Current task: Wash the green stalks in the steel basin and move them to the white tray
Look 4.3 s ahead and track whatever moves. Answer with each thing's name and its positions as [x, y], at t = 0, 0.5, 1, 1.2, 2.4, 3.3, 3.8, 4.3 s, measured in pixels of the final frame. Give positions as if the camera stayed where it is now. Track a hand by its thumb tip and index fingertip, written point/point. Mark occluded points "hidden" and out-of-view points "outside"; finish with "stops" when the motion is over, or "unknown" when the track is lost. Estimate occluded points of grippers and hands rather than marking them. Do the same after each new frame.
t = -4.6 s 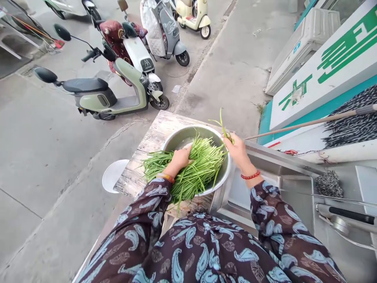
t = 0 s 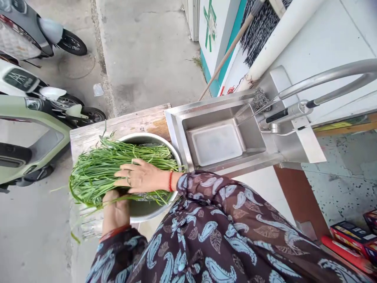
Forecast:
bunch of green stalks: [115, 173] [124, 172] [121, 175] [119, 174] [127, 176] stops
white rectangular plastic tray: [217, 145] [217, 145] [217, 145] [217, 145] [219, 146] [223, 147] [228, 140] [181, 129]
right hand: [135, 186]/[123, 183] [149, 189]/[145, 186] [156, 192]/[150, 186] [168, 169]/[161, 167] [232, 144]/[235, 141] [245, 151]/[240, 149] [254, 156]/[249, 150] [217, 140]/[211, 126]

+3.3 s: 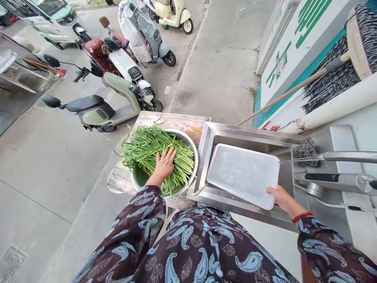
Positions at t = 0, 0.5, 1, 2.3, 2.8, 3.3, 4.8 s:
bunch of green stalks: [158, 155] [158, 155] [158, 155] [158, 155] [160, 156] [160, 160] [155, 162]
white rectangular plastic tray: [243, 175] [252, 170] [217, 138] [247, 173] [240, 172] stops
left hand: [171, 163]/[177, 150] [173, 163]/[180, 152] [174, 163]/[180, 152] [172, 166]/[179, 153] [165, 169]/[169, 160] [175, 148]/[179, 140] [167, 163]/[173, 154]
right hand: [266, 191]/[262, 186] [273, 201]/[271, 191] [240, 162]/[240, 148] [268, 184]/[266, 179] [232, 156]/[231, 151] [175, 147]/[175, 150] [169, 164]/[173, 158]

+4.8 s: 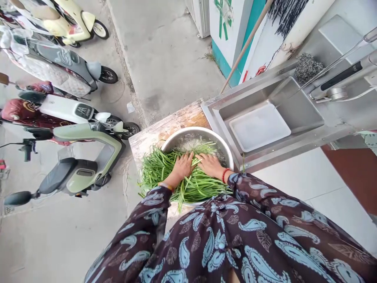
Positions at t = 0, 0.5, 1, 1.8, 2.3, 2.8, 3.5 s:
left hand: [195, 166]/[193, 155] [191, 148]/[187, 143] [193, 169]/[194, 152] [181, 159]/[185, 145] [191, 172]/[197, 157] [207, 173]/[210, 178] [194, 161]/[185, 143]
right hand: [199, 165]/[196, 158] [196, 151]/[195, 146] [197, 165]/[196, 152] [244, 169]/[238, 168] [203, 169]/[196, 170] [205, 164]/[195, 161] [232, 152]/[234, 138]

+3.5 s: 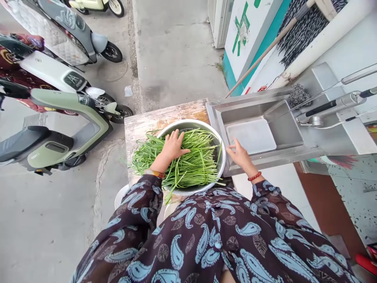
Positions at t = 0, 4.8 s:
bunch of green stalks: [178, 159] [186, 160]
left hand: [189, 151]/[184, 133] [165, 144]/[166, 143]
right hand: [226, 150]/[230, 138] [200, 137]/[200, 131]

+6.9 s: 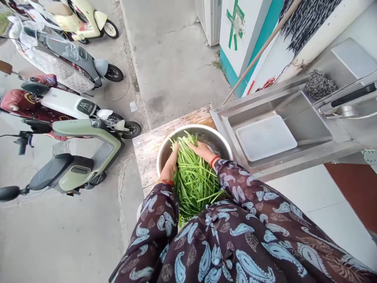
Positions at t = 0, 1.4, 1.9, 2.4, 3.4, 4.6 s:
bunch of green stalks: [194, 179] [195, 174] [193, 175] [193, 175] [196, 182] [188, 175]
left hand: [177, 142]/[184, 144] [174, 147]/[176, 147] [185, 148]/[183, 146] [206, 170]/[200, 154] [193, 158]/[189, 157] [198, 171]/[192, 154]
right hand: [190, 143]/[193, 143] [204, 150]/[207, 141] unknown

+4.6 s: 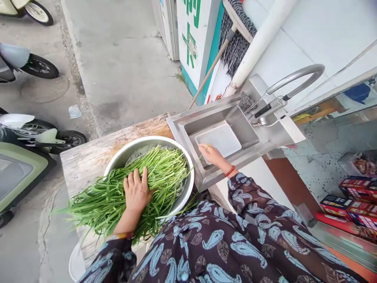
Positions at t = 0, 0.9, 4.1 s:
white rectangular plastic tray: [219, 141] hidden [233, 144]
left hand: [153, 186]/[145, 168] [206, 157]/[206, 149] [202, 201]/[207, 191]

